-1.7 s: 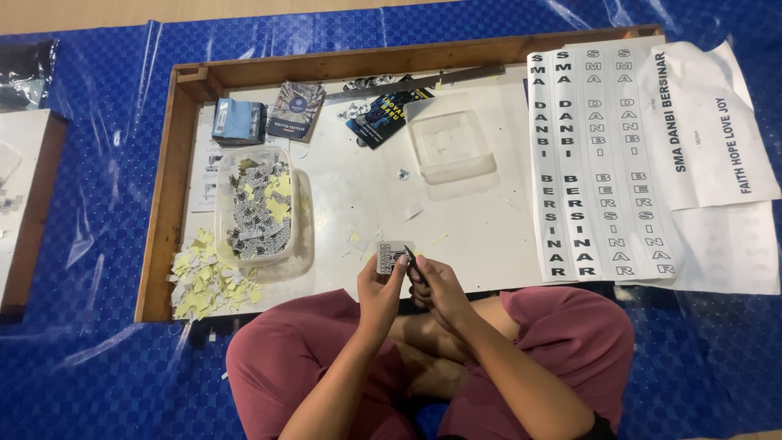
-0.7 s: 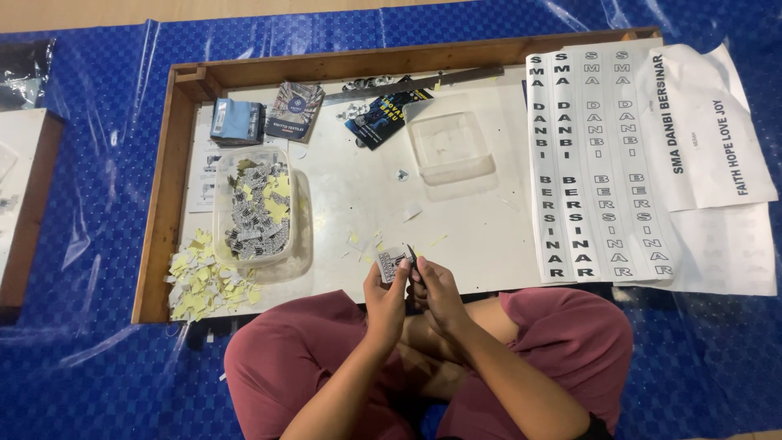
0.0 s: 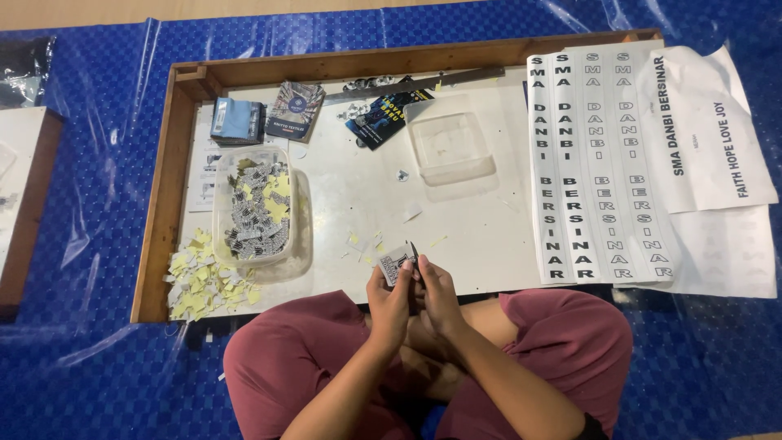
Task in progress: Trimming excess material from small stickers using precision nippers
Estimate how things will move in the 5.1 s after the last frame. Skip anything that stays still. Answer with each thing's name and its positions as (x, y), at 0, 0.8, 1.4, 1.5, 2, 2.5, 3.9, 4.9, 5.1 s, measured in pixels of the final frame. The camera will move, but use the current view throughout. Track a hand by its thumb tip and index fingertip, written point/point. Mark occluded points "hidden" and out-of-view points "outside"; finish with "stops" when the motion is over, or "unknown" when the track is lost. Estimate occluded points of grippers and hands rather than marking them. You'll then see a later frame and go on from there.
small black-and-white printed sticker: (395, 263) (391, 256) (390, 258) (391, 256) (398, 247) (398, 248) (397, 261) stops
left hand: (405, 260)/(405, 270) (403, 262)/(397, 266) (396, 273)/(391, 273) (399, 270)/(393, 272) (402, 263)/(398, 266) (402, 263)/(399, 268) (408, 262)/(405, 264) (411, 269)/(405, 270) (410, 274)/(402, 275)

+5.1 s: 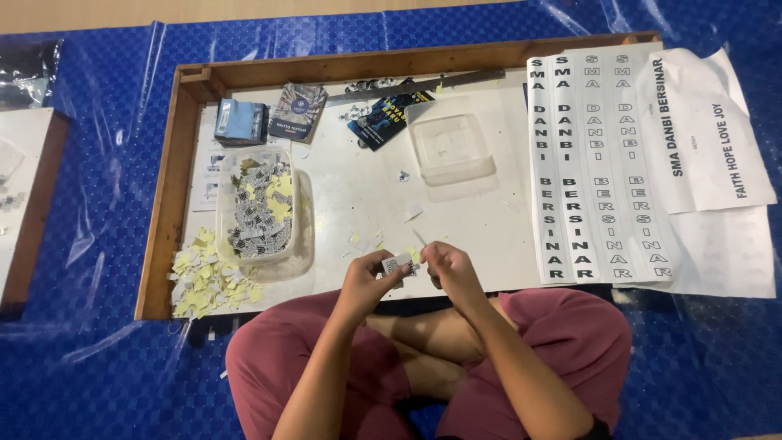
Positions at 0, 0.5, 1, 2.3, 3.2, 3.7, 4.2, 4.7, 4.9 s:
small black-and-white printed sticker: (398, 265) (404, 247) (390, 244) (402, 249) (405, 252) (402, 255) (402, 258) (403, 258) (404, 264)
black precision nippers: (425, 246) (426, 257) (411, 262) (414, 263) (418, 260) (413, 261) (413, 259) (411, 263) (415, 265)
left hand: (411, 273)/(403, 274) (407, 260)/(403, 263) (399, 254)/(398, 258) (405, 263)/(401, 270) (409, 262)/(407, 268) (399, 255)/(397, 261) (402, 258)/(400, 264) (400, 256)/(398, 261) (403, 264)/(401, 268)
right hand: (427, 244)/(422, 264) (414, 262)/(411, 265) (418, 254)/(411, 277) (415, 255)/(420, 278) (421, 253)/(421, 275) (418, 253)/(421, 277) (417, 251)/(421, 276) (413, 254)/(419, 277) (419, 255)/(413, 279)

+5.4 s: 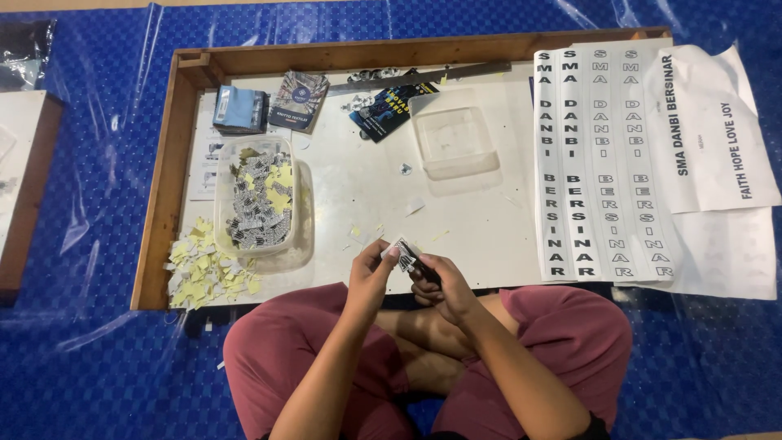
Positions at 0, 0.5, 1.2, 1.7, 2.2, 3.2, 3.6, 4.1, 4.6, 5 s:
black precision nippers: (419, 264) (422, 260) (420, 255) (417, 251) (417, 249) (437, 247) (418, 252) stops
left hand: (395, 251)/(397, 259) (409, 256)/(401, 260) (410, 257)/(402, 261) (410, 257)/(404, 262) (412, 258)/(407, 263) (409, 255)/(405, 259) (394, 246)/(398, 249) (405, 250)/(406, 256) stops
right hand: (421, 253)/(415, 275) (426, 249)/(417, 274) (422, 249)/(414, 270) (422, 249)/(415, 267) (423, 251)/(415, 265) (425, 252)/(424, 256) (426, 249)/(416, 271) (422, 247)/(427, 273) (420, 247)/(416, 271) (421, 248)/(417, 271)

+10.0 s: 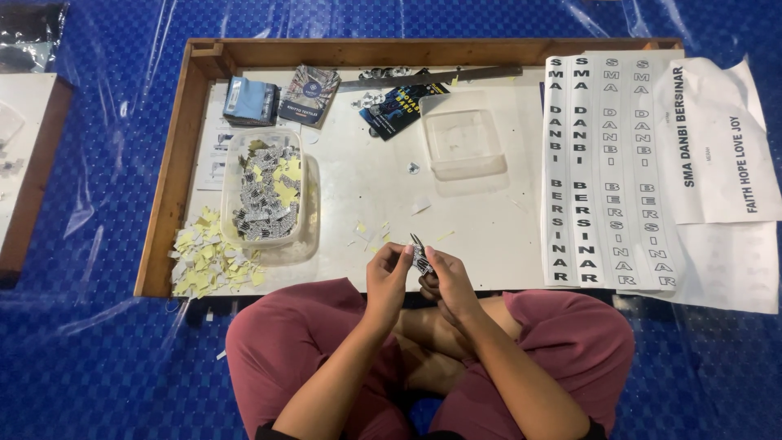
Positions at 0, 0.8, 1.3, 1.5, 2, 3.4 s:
small black-and-white printed sticker: (419, 259) (419, 259) (420, 261) (421, 260) (423, 272) (401, 248)
black precision nippers: (422, 249) (420, 250) (420, 250) (424, 249) (441, 251) (424, 256)
left hand: (411, 245)/(414, 256) (410, 246)/(413, 256) (410, 247)/(412, 256) (410, 245)/(414, 256) (433, 261)/(425, 265) (414, 249)/(405, 261)

